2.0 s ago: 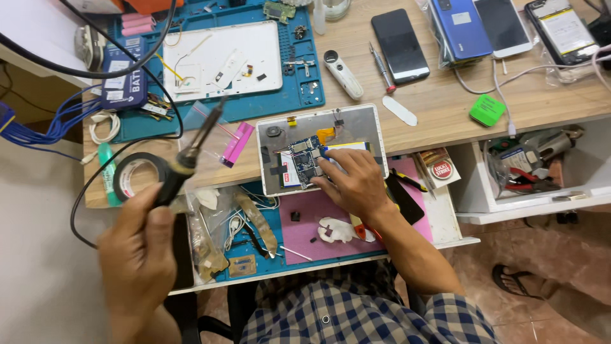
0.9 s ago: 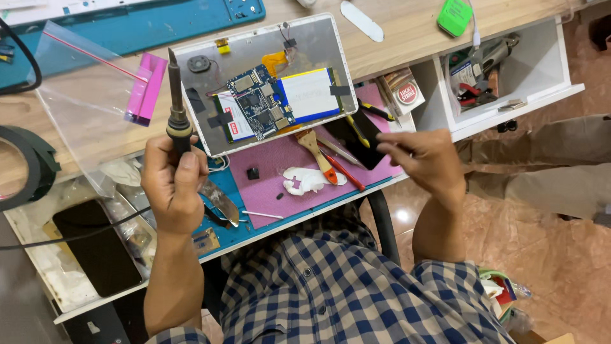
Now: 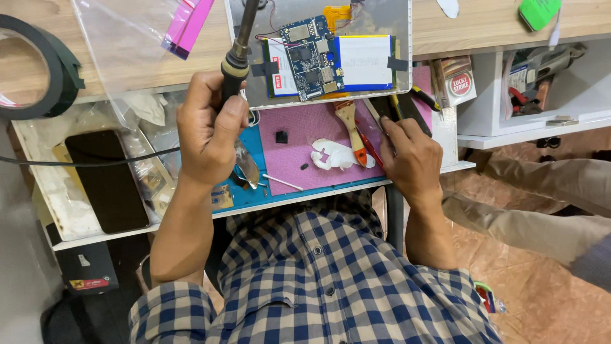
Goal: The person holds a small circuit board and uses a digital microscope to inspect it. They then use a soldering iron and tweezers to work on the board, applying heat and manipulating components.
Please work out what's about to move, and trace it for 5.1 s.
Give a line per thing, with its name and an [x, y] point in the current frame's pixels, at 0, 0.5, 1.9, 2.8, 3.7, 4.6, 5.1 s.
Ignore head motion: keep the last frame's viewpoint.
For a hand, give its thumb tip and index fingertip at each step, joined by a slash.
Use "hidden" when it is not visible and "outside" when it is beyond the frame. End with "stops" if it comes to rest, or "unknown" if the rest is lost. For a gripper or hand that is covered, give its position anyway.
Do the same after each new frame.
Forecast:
soldering iron: [236, 63] [237, 60] [228, 54] [201, 48] [209, 50] [239, 62] [269, 89]
silver tweezers: hidden hidden hidden hidden hidden [486, 151] [408, 89]
left hand: [237, 94]/[244, 84] [240, 95]/[248, 84] [235, 94]/[237, 83] [214, 87]/[216, 80] [220, 88]/[221, 79] [232, 90]/[248, 75] [263, 106]/[272, 121]
right hand: [384, 133]/[382, 121] [360, 147]/[366, 141] [428, 125]/[439, 110] [435, 118]/[438, 104] [440, 104]/[448, 71] [492, 153]/[492, 150] [376, 89]/[386, 73]

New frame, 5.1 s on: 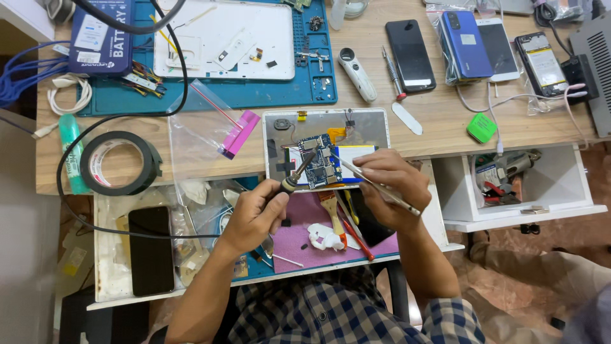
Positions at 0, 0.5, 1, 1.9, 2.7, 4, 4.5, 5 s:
soldering iron: [289, 183] [292, 187] [287, 183] [266, 172] [269, 173] [270, 174] [272, 179] [273, 182]
silver tweezers: [378, 186] [356, 180] [356, 166] [314, 158] [321, 162] [323, 162] [336, 162] [339, 158]
left hand: [284, 194]/[290, 205] [283, 192]/[292, 215] [277, 188]/[289, 205] [269, 183]/[266, 189] [272, 185]/[269, 190] [264, 182]/[276, 197] [263, 186]/[278, 199] [262, 188]/[278, 204]
right hand: [358, 186]/[363, 176] [343, 176]/[342, 176] [346, 165]/[344, 164] [306, 154]/[302, 152] [311, 154]/[307, 152] [312, 157]/[307, 153] [319, 161]/[319, 157] [324, 158]/[324, 153]

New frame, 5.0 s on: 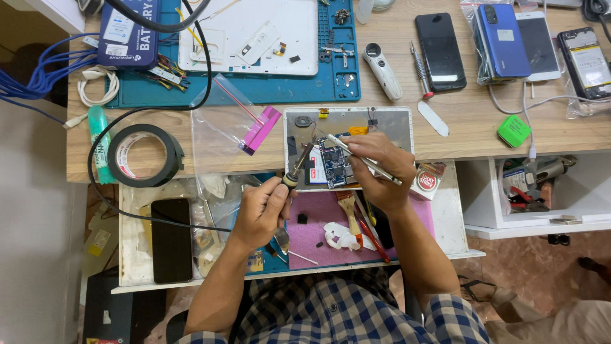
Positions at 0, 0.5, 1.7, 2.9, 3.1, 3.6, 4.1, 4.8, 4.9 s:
silver tweezers: [362, 158] [362, 161] [352, 168] [357, 165] [357, 169] [368, 174] [381, 171] stops
left hand: [281, 184]/[296, 201] [289, 186]/[290, 189] [284, 186]/[306, 199] [288, 188]/[305, 198] [291, 190]/[307, 196] [297, 193]/[306, 196] [304, 192]/[299, 196] stops
right hand: [346, 157]/[347, 152] [347, 159]/[349, 152] [342, 167]/[338, 156] [345, 165]/[345, 156] [349, 169]/[347, 159] [356, 172]/[354, 162] [366, 170]/[366, 162] stops

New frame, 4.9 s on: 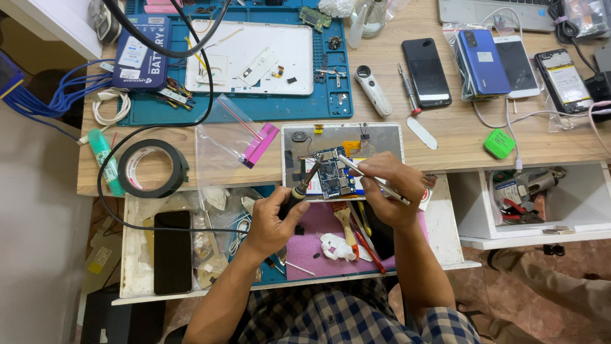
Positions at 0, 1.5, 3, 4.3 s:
silver tweezers: [372, 179] [363, 179] [364, 176] [359, 175]
left hand: [306, 202]/[301, 207] [292, 197]/[307, 202] [308, 201]/[300, 197] [307, 202]/[300, 199]

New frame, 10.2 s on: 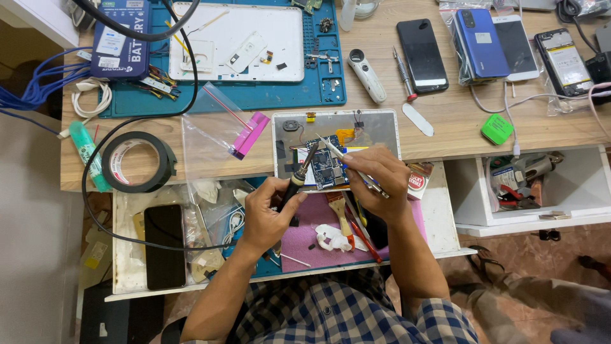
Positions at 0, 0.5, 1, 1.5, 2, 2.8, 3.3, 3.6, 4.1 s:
silver tweezers: [353, 166] [367, 164] [359, 169] [359, 167] [357, 169] [368, 168] [361, 169] stops
left hand: [303, 193]/[295, 189] [302, 194]/[293, 190] [303, 194]/[294, 192] [302, 192]/[294, 189] [303, 192]/[294, 190] [298, 191]/[302, 194] [296, 192]/[305, 196] [296, 192]/[298, 193] [302, 192]/[295, 187]

